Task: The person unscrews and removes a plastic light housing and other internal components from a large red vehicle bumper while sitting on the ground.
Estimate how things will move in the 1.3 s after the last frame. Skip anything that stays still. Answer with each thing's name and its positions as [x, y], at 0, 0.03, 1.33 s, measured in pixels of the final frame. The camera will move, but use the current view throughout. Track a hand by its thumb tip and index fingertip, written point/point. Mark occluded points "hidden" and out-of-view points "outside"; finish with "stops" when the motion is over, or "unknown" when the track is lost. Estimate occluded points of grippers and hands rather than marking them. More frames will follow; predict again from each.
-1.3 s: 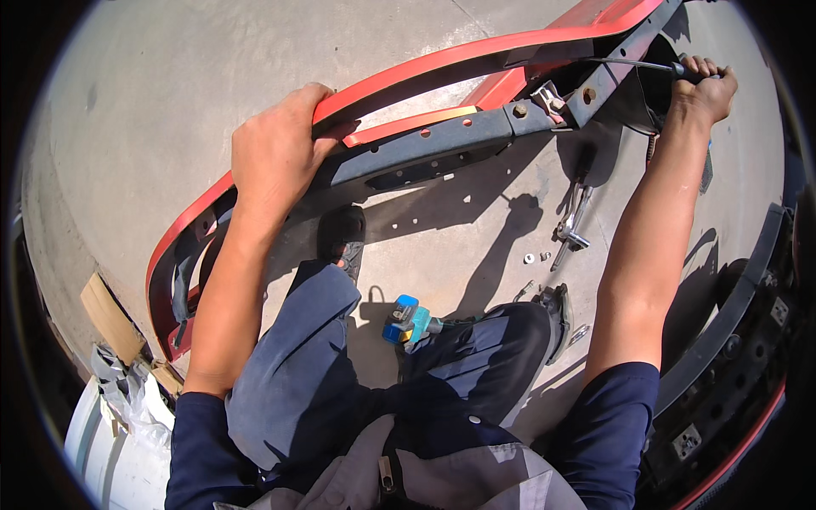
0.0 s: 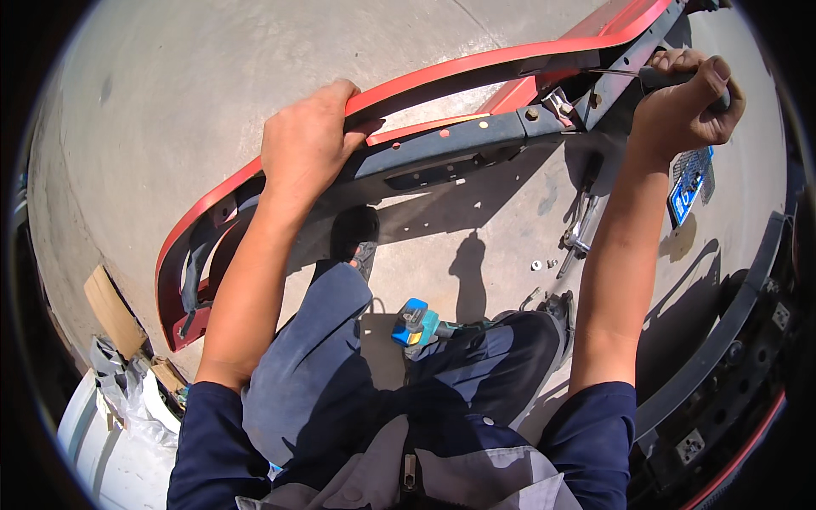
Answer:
long screwdriver with black handle: [650, 76] [646, 78] [700, 88]
right hand: [717, 72]/[703, 68] [714, 73]/[699, 70] [759, 95]/[750, 97]

